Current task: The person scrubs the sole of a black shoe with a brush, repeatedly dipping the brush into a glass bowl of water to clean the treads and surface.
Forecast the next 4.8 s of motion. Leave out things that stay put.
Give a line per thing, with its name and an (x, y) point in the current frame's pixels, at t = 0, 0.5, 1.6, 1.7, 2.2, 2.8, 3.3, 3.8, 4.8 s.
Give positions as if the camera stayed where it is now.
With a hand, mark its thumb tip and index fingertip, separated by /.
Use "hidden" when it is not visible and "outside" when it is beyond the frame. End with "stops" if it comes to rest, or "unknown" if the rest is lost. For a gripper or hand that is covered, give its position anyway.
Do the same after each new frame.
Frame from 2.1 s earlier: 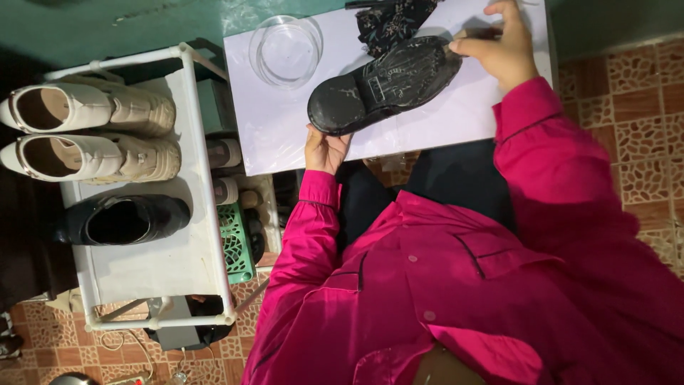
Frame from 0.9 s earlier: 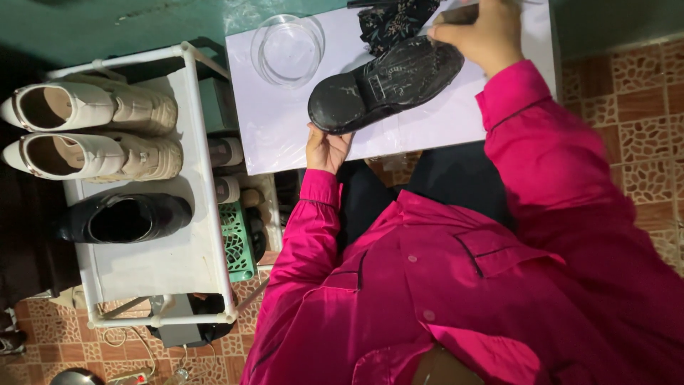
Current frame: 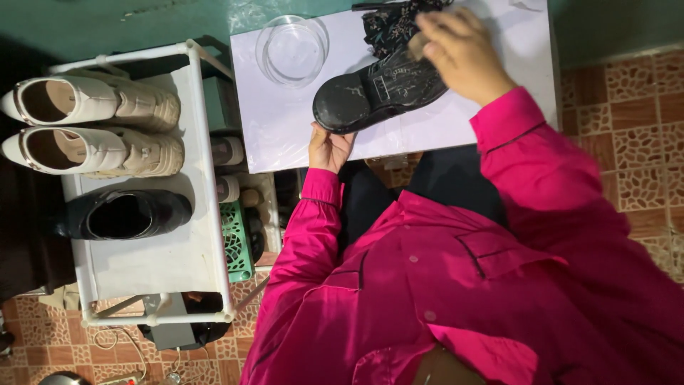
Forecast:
wooden scrub brush: (434, 38) (433, 34) (429, 45) (393, 73) (397, 76) (412, 82) (414, 81) (443, 50) (403, 49)
right hand: (430, 45)/(420, 17) (434, 42)/(417, 19) (424, 52)/(411, 33) (379, 84)/(368, 68) (386, 86)/(378, 74) (406, 90)/(398, 77) (414, 85)/(397, 77) (451, 53)/(434, 36) (400, 52)/(381, 46)

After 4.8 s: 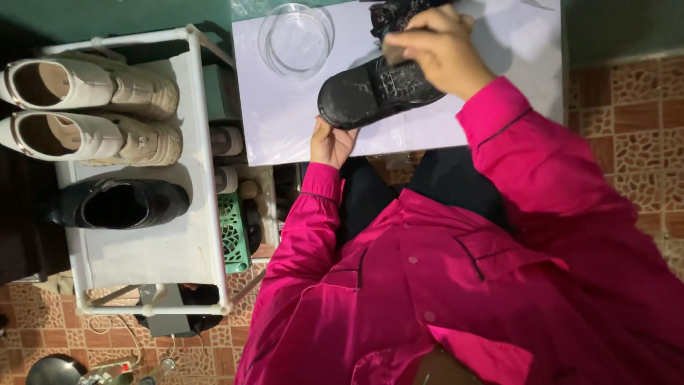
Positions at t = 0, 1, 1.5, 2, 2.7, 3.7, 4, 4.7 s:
wooden scrub brush: (410, 44) (422, 44) (416, 90) (472, 50) (443, 61) (403, 83) (429, 70) (444, 56)
right hand: (407, 46)/(388, 39) (423, 52)/(405, 39) (420, 92)/(398, 92) (481, 49)/(474, 34) (448, 63)/(435, 53) (408, 83)/(382, 84) (434, 73)/(413, 70) (452, 59)/(435, 55)

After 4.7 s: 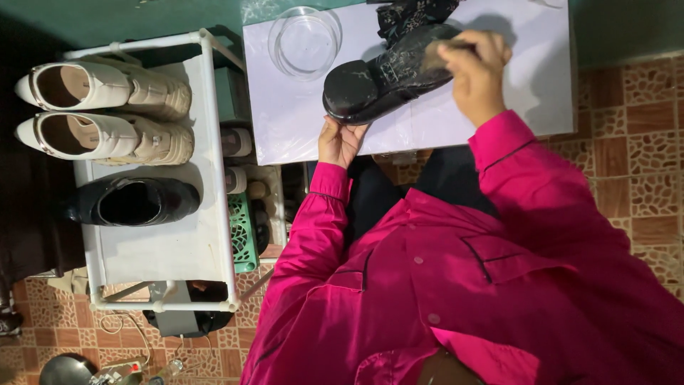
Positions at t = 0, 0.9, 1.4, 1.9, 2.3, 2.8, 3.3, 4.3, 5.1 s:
black ankle boot: (393, 75) (397, 82) (397, 82) (397, 82) (398, 82) (401, 83) (398, 86) (400, 85) (405, 85)
wooden scrub brush: (450, 52) (435, 45) (436, 45) (435, 44) (436, 46) (435, 48) (427, 55) (412, 87) (517, 27)
left hand: (328, 113)/(344, 97) (285, 131)/(298, 116) (283, 131)/(301, 120) (310, 118)/(314, 111) (329, 120)/(330, 96) (331, 122)/(336, 99) (331, 123)/(346, 107) (334, 126)/(344, 104) (337, 124)/(345, 104)
right hand: (457, 56)/(441, 51) (444, 52)/(422, 43) (442, 49)/(423, 43) (443, 48)/(424, 42) (440, 51)/(424, 44) (441, 64)/(430, 49) (425, 69)/(423, 53) (425, 94)/(398, 97) (527, 21)/(527, 4)

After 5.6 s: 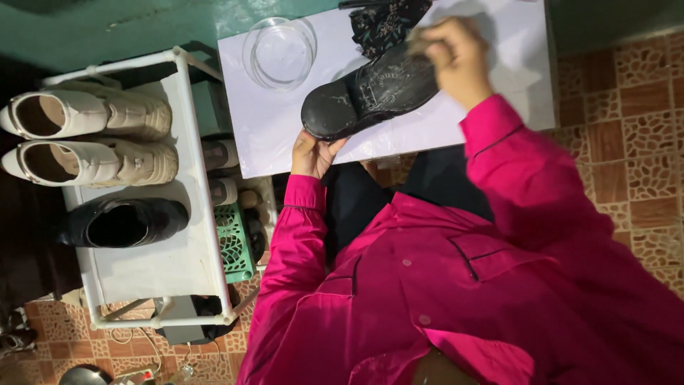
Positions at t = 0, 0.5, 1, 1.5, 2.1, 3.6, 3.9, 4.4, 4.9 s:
wooden scrub brush: (431, 40) (405, 56) (390, 46) (422, 28) (436, 50) (450, 30) (455, 33) (445, 48) (452, 53)
right hand: (435, 43)/(427, 36) (404, 66)/(397, 60) (391, 51)/(385, 47) (426, 22)/(420, 14) (443, 51)/(441, 42) (459, 32)/(448, 10) (466, 32)/(456, 10) (454, 59)/(441, 36) (464, 56)/(456, 34)

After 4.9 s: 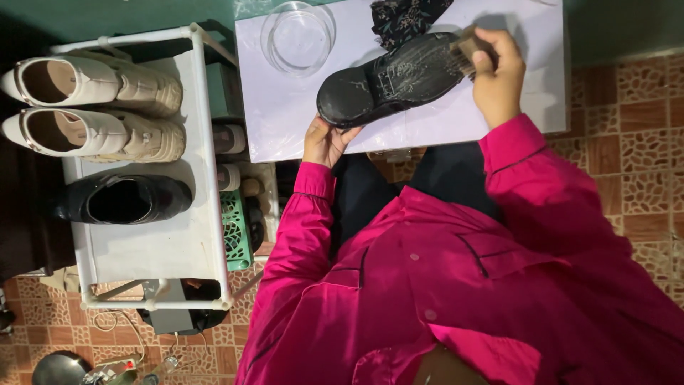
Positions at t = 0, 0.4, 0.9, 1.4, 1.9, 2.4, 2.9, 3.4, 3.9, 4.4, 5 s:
wooden scrub brush: (471, 51) (466, 54) (432, 85) (434, 46) (361, 77) (344, 70) (333, 94) (359, 51) (339, 55) (343, 68) (346, 69)
right hand: (482, 55)/(477, 32) (475, 59)/(470, 36) (432, 92)/(424, 86) (441, 53)/(428, 43) (373, 82)/(345, 67) (357, 74)/(324, 66) (340, 100)/(314, 95) (368, 57)/(346, 39) (345, 66)/(324, 50) (350, 75)/(328, 68) (351, 74)/(327, 77)

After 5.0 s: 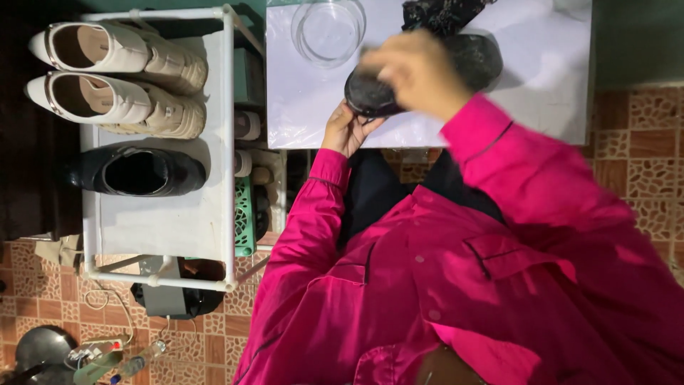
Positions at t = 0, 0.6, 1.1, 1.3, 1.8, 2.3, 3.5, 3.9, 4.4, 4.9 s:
wooden scrub brush: (382, 59) (462, 43) (430, 59) (434, 69) (456, 62) (437, 67) (412, 57) (429, 46) (438, 58) (430, 70)
right hand: (386, 64)/(362, 65) (475, 48)/(453, 30) (444, 68)/(419, 65) (453, 78)/(422, 78) (469, 67)/(448, 63) (438, 77)/(430, 70) (407, 70)/(405, 48) (421, 51)/(426, 29) (432, 65)/(434, 34) (425, 74)/(424, 47)

